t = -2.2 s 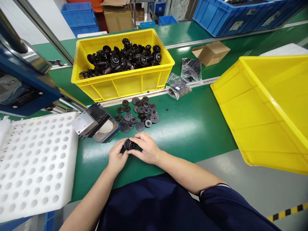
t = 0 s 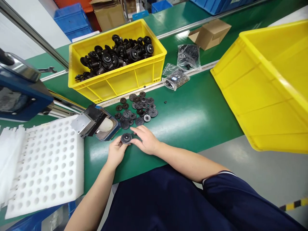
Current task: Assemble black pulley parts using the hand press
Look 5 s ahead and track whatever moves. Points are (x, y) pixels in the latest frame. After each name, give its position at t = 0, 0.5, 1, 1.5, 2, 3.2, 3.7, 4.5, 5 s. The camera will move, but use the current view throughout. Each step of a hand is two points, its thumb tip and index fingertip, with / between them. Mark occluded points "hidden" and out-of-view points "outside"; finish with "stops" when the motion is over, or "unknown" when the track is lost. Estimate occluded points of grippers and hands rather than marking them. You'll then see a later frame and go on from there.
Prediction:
black pulley roller with disc: (126, 139) (66, 144) (57, 119) (59, 120) (62, 122) (62, 122) (64, 121) (67, 119) (68, 119)
small black pulley wheel: (127, 137) (76, 141) hidden hidden hidden hidden hidden hidden hidden
press lever with red knob: outside outside outside outside hidden (93, 85) (95, 98) (112, 100) (114, 100)
left hand: (130, 142)/(129, 138) (71, 145)/(67, 139) (69, 120)/(68, 114) (68, 120)/(72, 115) stops
right hand: (130, 142)/(130, 129) (135, 134)/(133, 129) (136, 134)/(134, 131) unknown

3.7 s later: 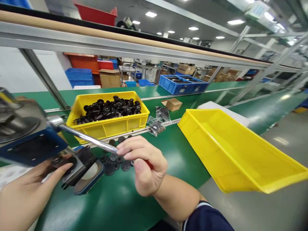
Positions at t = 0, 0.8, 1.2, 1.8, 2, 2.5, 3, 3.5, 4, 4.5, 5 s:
black pulley roller with disc: (53, 164) (57, 162) (59, 162) (59, 165) (64, 163) (60, 164) (64, 160) (56, 168) (93, 179) (115, 186) (113, 187)
press lever with red knob: (99, 144) (99, 149) (100, 149) (99, 149) (99, 148) (95, 147) (101, 148) (101, 150) (93, 130) (83, 108) (71, 82)
right hand: (133, 163)/(125, 160) (130, 162)/(122, 156) (128, 164)/(122, 157) (131, 167)/(123, 159) (128, 167)/(122, 158) (122, 163)/(117, 162) (113, 159)/(112, 159) (122, 163)/(116, 153) (107, 192)/(110, 169) (109, 197)/(114, 181) (108, 200)/(112, 179)

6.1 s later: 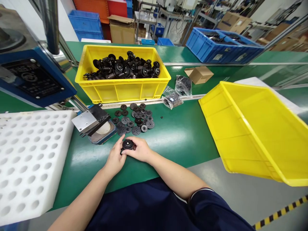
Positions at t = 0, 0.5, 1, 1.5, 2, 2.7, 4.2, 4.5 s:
black pulley roller with disc: (128, 145) (133, 120) hidden hidden hidden hidden hidden hidden
small black pulley wheel: (128, 144) (133, 118) hidden hidden hidden hidden hidden hidden
white foam tray with holes: (29, 160) (29, 160) (29, 160) hidden hidden (35, 155) (52, 159) (52, 160)
left hand: (126, 151)/(124, 135) (128, 146)/(125, 136) (130, 149)/(129, 144) (132, 149)/(131, 138) unknown
right hand: (122, 153)/(125, 139) (125, 130)/(129, 123) (131, 129)/(139, 114) (134, 128)/(140, 117) (147, 124)/(148, 116) (146, 120)/(147, 116) stops

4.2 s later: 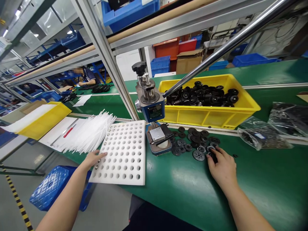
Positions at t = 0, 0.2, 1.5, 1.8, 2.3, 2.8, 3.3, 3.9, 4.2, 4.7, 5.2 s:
white foam tray with holes: (121, 153) (121, 153) hidden hidden hidden (100, 138) (104, 140) stops
dark roller with metal shaft: hidden hidden hidden hidden hidden hidden hidden hidden hidden (128, 164) (177, 170)
large black perforated disc: hidden hidden hidden hidden (225, 161) (227, 160) (222, 158) (231, 158) (236, 161) (216, 156) (184, 167)
right hand: (208, 154)/(210, 150) (208, 154)/(210, 150) (210, 157)/(211, 151) (211, 158)/(213, 150) (220, 161)/(221, 157) (229, 158)/(229, 155) (217, 159)/(219, 156) (234, 155)/(231, 154) (245, 155)/(240, 155) (214, 159)/(212, 155) (184, 168)/(179, 162)

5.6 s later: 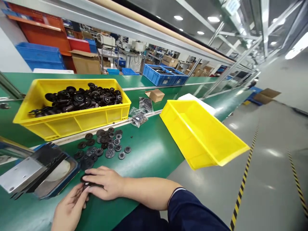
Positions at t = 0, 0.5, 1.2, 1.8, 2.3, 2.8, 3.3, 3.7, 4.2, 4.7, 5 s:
dark roller with metal shaft: (84, 186) (72, 189) (71, 189) (72, 190) (73, 191) (73, 190) (77, 190) (80, 191) stops
large black perforated disc: (88, 180) (76, 184) (76, 183) (75, 185) (76, 186) (76, 185) (79, 186) (82, 189) stops
small black pulley wheel: hidden hidden (93, 168) (96, 167) (96, 167) (97, 169) (85, 180) (85, 183) stops
left hand: (89, 192)/(86, 186) (83, 186)/(79, 183) (80, 185)/(79, 181) (83, 186)/(81, 183) (83, 186)/(82, 182) (83, 187)/(82, 182) (85, 189)/(84, 181) stops
right hand: (85, 192)/(82, 180) (92, 170)/(88, 157) (92, 169)/(89, 166) (93, 174)/(96, 163) (92, 175)/(96, 162) (94, 175)/(95, 162) (83, 189)/(84, 173) (83, 193)/(83, 180) stops

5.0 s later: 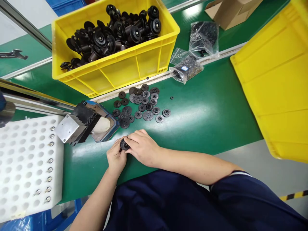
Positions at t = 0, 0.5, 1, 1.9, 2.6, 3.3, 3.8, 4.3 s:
dark roller with metal shaft: (124, 146) (122, 142) outside (40, 125) (34, 130) (31, 129) (36, 127) (39, 124)
large black perforated disc: (125, 145) (125, 139) (25, 145) (53, 126) (46, 129) (44, 128) (49, 126) (52, 123)
small black pulley wheel: (126, 144) (124, 137) (30, 143) hidden hidden hidden hidden hidden
left hand: (128, 145)/(128, 139) (127, 145)/(122, 141) (15, 149)/(16, 137) (38, 127)/(46, 116) (42, 126)/(50, 113) (42, 126)/(50, 114) (50, 127)/(52, 115) (52, 128)/(55, 114)
right hand: (125, 151)/(124, 139) (130, 136)/(129, 128) (130, 129)/(129, 127) (64, 144)/(53, 108) unknown

